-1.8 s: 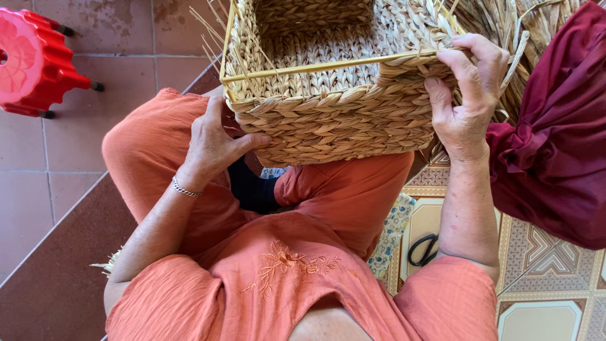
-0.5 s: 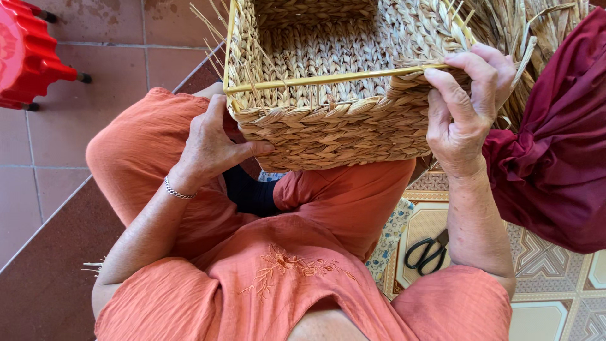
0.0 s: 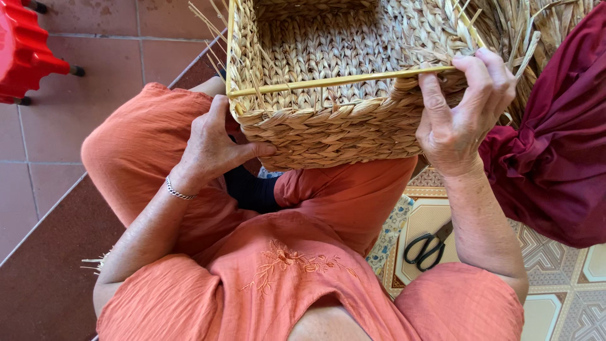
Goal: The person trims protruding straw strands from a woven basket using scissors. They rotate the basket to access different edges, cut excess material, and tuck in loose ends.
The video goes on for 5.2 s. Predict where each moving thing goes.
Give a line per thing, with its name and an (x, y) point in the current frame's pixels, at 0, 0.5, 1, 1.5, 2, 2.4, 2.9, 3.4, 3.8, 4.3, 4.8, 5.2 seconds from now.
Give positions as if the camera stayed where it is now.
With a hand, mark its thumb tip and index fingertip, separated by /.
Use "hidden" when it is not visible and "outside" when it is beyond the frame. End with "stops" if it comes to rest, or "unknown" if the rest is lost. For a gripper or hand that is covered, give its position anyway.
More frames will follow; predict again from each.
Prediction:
woven straw basket: (339, 83) (343, 78) (343, 73) (348, 72) (348, 71) (348, 72) (342, 94) (343, 90) (344, 87) (343, 73) (335, 70) (336, 67)
black-handled metal scissors: (436, 240) (436, 240) (436, 240) (436, 240) (436, 240) (436, 240) (436, 240) (426, 242) (437, 243) (534, 193) (516, 132) (482, 89)
left hand: (270, 150)/(240, 106) (247, 144)/(229, 110) (393, 28)/(397, 25) (419, 58)/(414, 67) (423, 50)/(417, 66) (440, 49)/(432, 54) (430, 63)/(419, 66) unknown
right hand: (433, 90)/(420, 70) (481, 62)/(477, 44) (470, 54)/(459, 56) (468, 63)/(464, 56) (462, 74)/(490, 25) (454, 87)/(502, 34) (460, 178)/(461, 172) (414, 256)/(429, 257) (423, 254)/(446, 252) (522, 236)/(534, 185) (509, 188)/(540, 127) (481, 148)/(507, 87)

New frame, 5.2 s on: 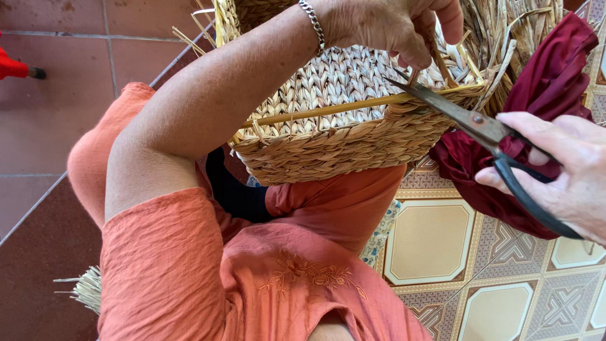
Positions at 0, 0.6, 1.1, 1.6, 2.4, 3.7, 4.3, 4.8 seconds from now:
woven straw basket: (343, 95) (344, 93) (335, 96) (335, 97) (354, 103) (320, 158) (321, 153) (323, 148)
black-handled metal scissors: (488, 131) (543, 153) (603, 137) (562, 126) (506, 203) (438, 257) (436, 246) (438, 240)
left hand: (423, 65)/(445, 37) (433, 62)/(431, 60) (453, 47)/(439, 45) (454, 36)/(443, 39) (476, 90)/(472, 80) (334, 205)/(340, 190) (351, 202)/(341, 188) (354, 200)/(342, 183)
right hand: (480, 174)/(503, 120) (487, 192)/(509, 143) (501, 174)/(525, 124) (512, 162)/(539, 121) (442, 200)/(458, 178) (398, 255)/(419, 234) (404, 248)/(417, 230) (411, 255)/(419, 228)

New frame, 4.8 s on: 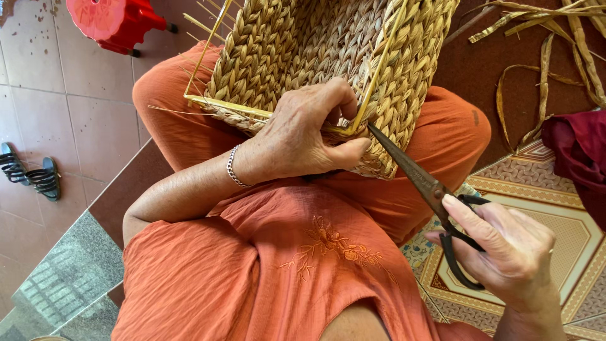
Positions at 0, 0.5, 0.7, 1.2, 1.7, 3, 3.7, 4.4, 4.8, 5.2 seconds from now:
woven straw basket: (327, 66) (320, 66) (320, 62) (316, 64) (307, 59) (252, 55) (301, 45) (297, 45) (298, 48) (284, 45)
black-handled metal scissors: (440, 197) (449, 195) (457, 200) (448, 195) (447, 193) (459, 178) outside outside outside (448, 71)
left hand: (360, 141)/(347, 115) (349, 126)/(346, 119) (351, 130)/(348, 123) (353, 130)/(344, 124) (349, 131)/(346, 105) (303, 85)/(303, 86) (379, 17)/(378, 33) outside/(363, 18) (374, 31)/(375, 45) (357, 43)/(355, 50)
right hand: (437, 234)/(450, 198) (460, 239)/(461, 196) (464, 247)/(465, 193) (461, 246)/(456, 198) (458, 247)/(460, 192) (492, 257)/(486, 178) outside (399, 59)/outside (457, 40)/outside (466, 157)/(458, 26)

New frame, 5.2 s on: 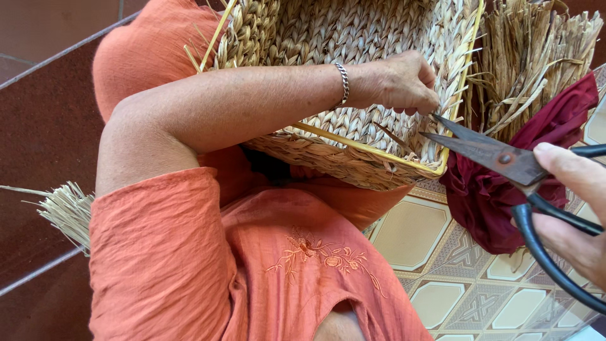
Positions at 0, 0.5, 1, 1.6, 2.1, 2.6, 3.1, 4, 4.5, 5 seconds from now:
woven straw basket: (347, 78) (347, 81) (346, 86) (345, 88) (340, 89) (339, 92) (341, 102) (360, 82) (382, 85) (416, 118)
black-handled metal scissors: (519, 166) (481, 143) (525, 177) (508, 192) (465, 182) (462, 176) (518, 184) (442, 178) (386, 199) (382, 195)
left hand: (428, 109)/(423, 112) (434, 110)/(424, 109) (398, 132)/(396, 137) (411, 141)/(407, 140) (413, 142)/(412, 140) (412, 141)/(407, 142) (392, 111)/(408, 103) (402, 90)/(415, 69) (438, 93)/(445, 83) (345, 84)/(325, 23)
right hand: (518, 211)/(540, 151) (503, 195)/(517, 143) (491, 226)/(502, 168) (489, 243)/(504, 177) (477, 226)/(498, 187) (474, 223)/(490, 175) (467, 219)/(492, 189) (421, 189)/(441, 178) (372, 201)/(388, 201) (368, 203)/(384, 198)

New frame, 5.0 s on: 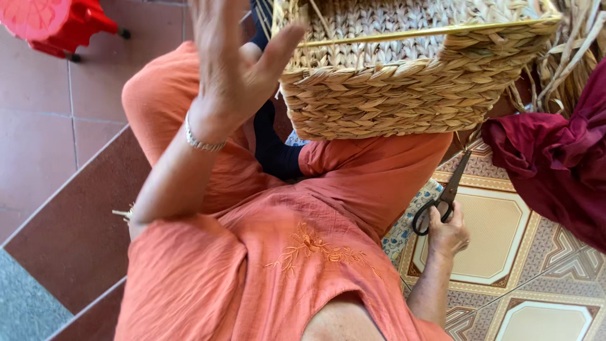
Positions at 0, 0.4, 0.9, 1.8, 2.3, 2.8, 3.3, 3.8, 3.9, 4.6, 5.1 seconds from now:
woven straw basket: (398, 57) (372, 75) (391, 65) (419, 81) (419, 81) (419, 81) (427, 51) (423, 32) (421, 34) (413, 29) (408, 33)
black-handled metal scissors: (446, 196) (436, 206) stops
thin brown straw strand: hidden (506, 96) (478, 87) (478, 113) (391, 91) (455, 131) (572, 186) stops
thick tan straw strand: hidden hidden hidden hidden hidden hidden hidden (546, 87) (546, 90) (575, 78) outside
left hand: (303, 40)/outside (302, 80)/(275, 43) (299, 88)/(272, 51) (477, 142)/(494, 117) (335, 30)/(358, 33) (403, 83)/(418, 58) (421, 83)/(455, 56) (417, 85)/(448, 58) (417, 87)/(447, 62) (417, 88)/(446, 65) (417, 89)/(441, 66)
right hand: (433, 209)/(453, 202) (461, 192)/(465, 189) (475, 100)/(478, 102) (471, 147)/(478, 145) (465, 156)/(456, 162) (517, 186)/(513, 189) (531, 113)/(531, 106) (509, 89)/(507, 91) (506, 93)/(507, 97) (575, 75)/(576, 81) outside

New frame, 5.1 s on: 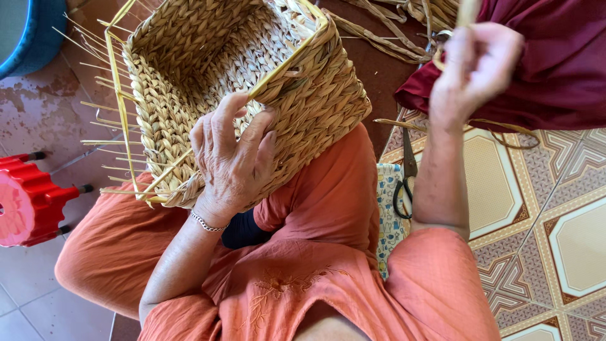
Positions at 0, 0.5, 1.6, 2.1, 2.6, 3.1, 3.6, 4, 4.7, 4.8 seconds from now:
woven straw basket: (241, 90) (240, 100) (238, 111) stops
black-handled metal scissors: (408, 175) (408, 175) (408, 175) (408, 175) (408, 175) (408, 178) (421, 208) (418, 182) (418, 181) (410, 179)
thick tan straw strand: (466, 19) (426, 78) (487, 2) (513, 46) (440, 131) (411, 140) (406, 138) (406, 143) (365, 136) (357, 137)
left hand: (270, 136)/(267, 113) (292, 139)/(292, 126) (394, 118)/(394, 113) (432, 82)/(442, 18) (368, 116)/(388, 106) (360, 128)/(373, 124) (362, 126)/(375, 124) (362, 128)/(374, 129) (363, 132)/(375, 126) (366, 138)/(373, 124)
right hand: (470, 31)/(478, 38) (447, 93)/(452, 96) (481, 6)/(487, 6) (550, 73)/(553, 74) (540, 164)/(559, 163) (408, 197)/(418, 188) (449, 235)/(407, 201) (448, 215)/(401, 176) (413, 196)/(407, 179) (399, 194)/(411, 179)

